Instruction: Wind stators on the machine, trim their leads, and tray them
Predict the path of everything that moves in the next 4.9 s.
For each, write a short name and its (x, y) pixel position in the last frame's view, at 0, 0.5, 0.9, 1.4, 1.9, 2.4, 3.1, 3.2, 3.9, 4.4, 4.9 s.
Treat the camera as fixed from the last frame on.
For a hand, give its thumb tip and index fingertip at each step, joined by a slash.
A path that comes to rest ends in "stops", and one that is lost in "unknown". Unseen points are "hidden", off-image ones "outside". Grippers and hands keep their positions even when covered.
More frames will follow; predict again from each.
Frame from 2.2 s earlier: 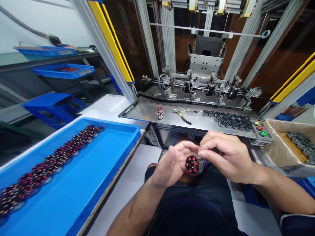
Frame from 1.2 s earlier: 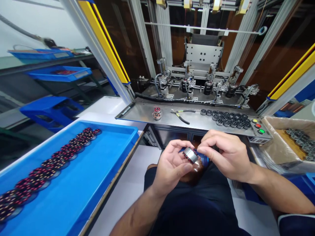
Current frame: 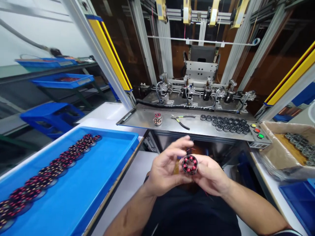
red-wound stator with steel ring: (190, 165) (196, 166) (192, 167) (192, 176) (189, 168) (182, 166) (183, 163) (182, 162) (145, 161) (152, 163) (173, 158)
green and black cutting pliers: (181, 121) (181, 121) (181, 121) (181, 121) (181, 121) (181, 121) (181, 121) (181, 121) (179, 120) (189, 118) (195, 180)
left hand: (191, 183)/(184, 157) (198, 179)/(195, 155) (196, 179)/(194, 157) (195, 193)/(196, 169) (190, 178)/(191, 163) (185, 177)/(182, 158) (186, 172)/(184, 155) (184, 171)/(182, 155) (149, 168)/(145, 153) (151, 164)/(152, 156) (173, 155)/(174, 150)
right hand: (197, 169)/(182, 165) (197, 173)/(199, 156) (204, 190)/(203, 169) (196, 166)/(203, 171) (195, 174)/(195, 174) (188, 178)/(190, 173) (193, 163)/(195, 169) (192, 161)/(194, 168) (178, 127)/(180, 120) (190, 117)/(185, 121) (197, 190)/(188, 168)

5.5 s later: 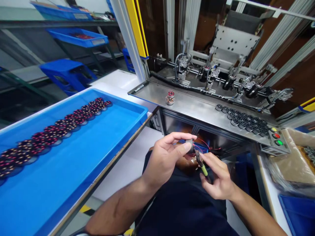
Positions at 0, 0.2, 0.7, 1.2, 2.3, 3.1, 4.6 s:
green and black cutting pliers: (203, 167) (204, 167) (207, 170) (207, 168) (211, 159) (219, 178) (211, 170)
left hand: (193, 143)/(194, 138) (193, 143)/(194, 138) (191, 154)/(194, 146) (188, 155)/(193, 147) (185, 157)/(185, 141) (184, 154)/(190, 146) (183, 158)/(185, 147)
right hand: (203, 174)/(199, 154) (206, 174)/(200, 156) (205, 177)/(201, 154) (207, 176)/(200, 157) (212, 170)/(204, 149) (224, 204)/(219, 168) (215, 191)/(195, 163)

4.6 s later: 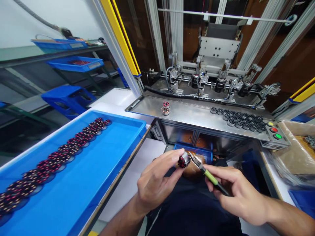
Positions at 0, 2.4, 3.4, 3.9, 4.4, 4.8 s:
red-wound stator with steel ring: (184, 160) outside hidden hidden hidden hidden
red-wound stator with steel ring: (166, 105) (166, 105) (154, 98) (178, 149) (186, 155) (188, 150)
green and black cutting pliers: (208, 175) (189, 109) (187, 113) (190, 113) stops
left hand: (182, 167)/(180, 157) outside (161, 99)/(156, 91) (177, 155)/(167, 139) (191, 162)/(177, 137) (190, 156)/(179, 136)
right hand: (217, 196)/(194, 170) (187, 114)/(189, 109) (186, 115)/(188, 111) (187, 159)/(188, 158) (212, 189)/(208, 181) (188, 178)/(185, 174)

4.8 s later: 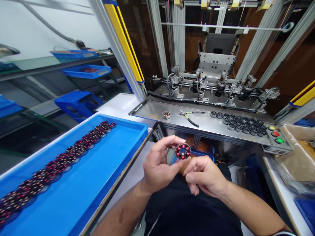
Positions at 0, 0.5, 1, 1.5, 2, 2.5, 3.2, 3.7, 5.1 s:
red-wound stator with steel ring: (183, 151) (187, 153) (183, 156) (189, 159) (183, 155) (182, 160) (177, 156) (177, 161) (184, 163)
left hand: (186, 158)/(173, 138) (188, 163)/(181, 138) (186, 166)/(174, 140) (188, 167)/(183, 146) (191, 166)/(185, 147) (187, 165)/(184, 151) (184, 162)/(179, 146) (183, 167)/(179, 150) (189, 174)/(193, 157)
right hand: (183, 179)/(181, 176) (194, 153)/(198, 163) (194, 176)/(199, 177) (196, 158)/(200, 164) (194, 160)/(198, 166) (197, 152)/(197, 159) (187, 160)/(189, 159) (189, 157)/(190, 163) (186, 185)/(183, 178)

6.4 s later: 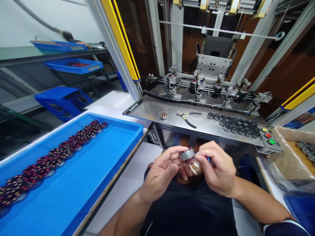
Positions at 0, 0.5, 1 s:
red-wound stator with steel ring: (187, 155) (186, 166) (189, 162)
left hand: (176, 168)/(187, 151) (170, 170)/(187, 159) (182, 181)/(179, 165)
right hand: (198, 155)/(196, 160) (196, 165)/(194, 168) (199, 156)/(198, 162)

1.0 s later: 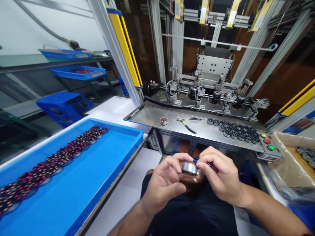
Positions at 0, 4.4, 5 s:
red-wound stator with steel ring: (190, 168) (169, 193) (171, 180)
left hand: (183, 188)/(180, 172) (150, 180)/(180, 186) (168, 212)/(167, 165)

